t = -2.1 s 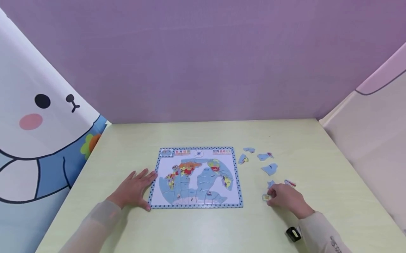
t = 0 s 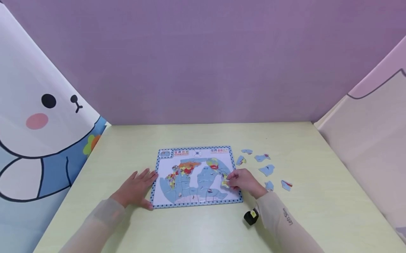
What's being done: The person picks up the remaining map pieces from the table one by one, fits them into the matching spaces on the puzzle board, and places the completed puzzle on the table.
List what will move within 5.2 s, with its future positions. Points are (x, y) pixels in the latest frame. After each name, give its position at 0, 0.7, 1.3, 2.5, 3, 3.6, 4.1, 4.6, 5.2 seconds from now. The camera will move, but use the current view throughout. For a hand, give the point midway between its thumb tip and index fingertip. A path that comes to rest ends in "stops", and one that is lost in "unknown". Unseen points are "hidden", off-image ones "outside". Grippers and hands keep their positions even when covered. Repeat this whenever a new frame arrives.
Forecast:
yellow Australia puzzle piece: (225, 183) (215, 180) (207, 180) (193, 184) stops
right hand: (226, 183) (215, 179) (208, 179) (191, 182) stops

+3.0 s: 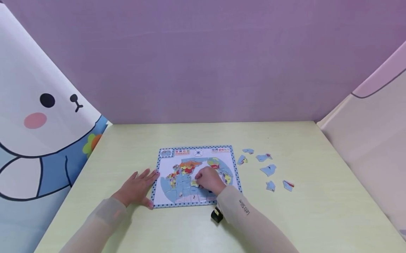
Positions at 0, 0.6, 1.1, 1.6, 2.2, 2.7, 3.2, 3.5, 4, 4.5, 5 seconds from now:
right hand: (193, 182) (193, 182) (193, 183) (193, 183) (193, 183) (193, 183) (192, 177) (191, 177) (196, 177) (207, 176) (219, 180)

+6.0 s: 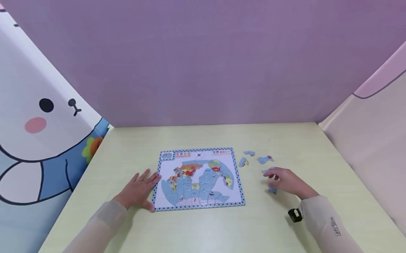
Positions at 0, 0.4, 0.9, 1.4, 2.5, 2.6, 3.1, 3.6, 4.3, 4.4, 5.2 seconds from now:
small blue ocean puzzle piece: (273, 190) (273, 190) (273, 188) (273, 189) (270, 190) (270, 190) (265, 187) (261, 185) (253, 182) (253, 181) (242, 179)
right hand: (265, 182) (274, 186) (272, 190) (272, 189) (269, 190) (269, 190) (267, 186) (261, 184) (253, 178) (253, 179) (242, 175)

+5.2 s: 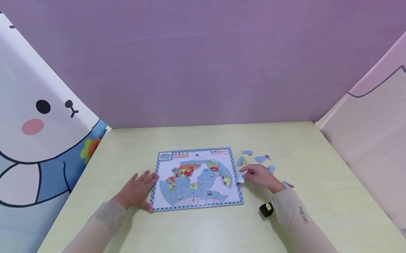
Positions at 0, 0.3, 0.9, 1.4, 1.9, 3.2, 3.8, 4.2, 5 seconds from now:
small blue ocean puzzle piece: (240, 179) (236, 177) (226, 177) (220, 178) (214, 178) (201, 176) (195, 177) stops
right hand: (240, 175) (236, 174) (226, 174) (219, 176) (213, 176) (199, 172) (192, 172) (191, 173) (190, 175)

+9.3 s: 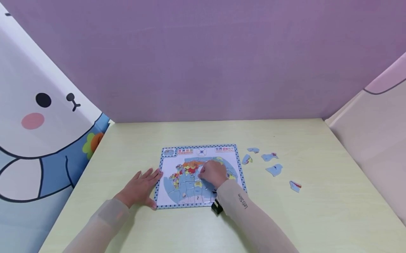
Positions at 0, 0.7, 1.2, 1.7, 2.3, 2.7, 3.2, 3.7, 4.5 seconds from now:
right hand: (198, 178) (196, 176) (192, 180) (192, 180) (198, 178) (207, 175) (213, 172) (227, 171) (251, 166)

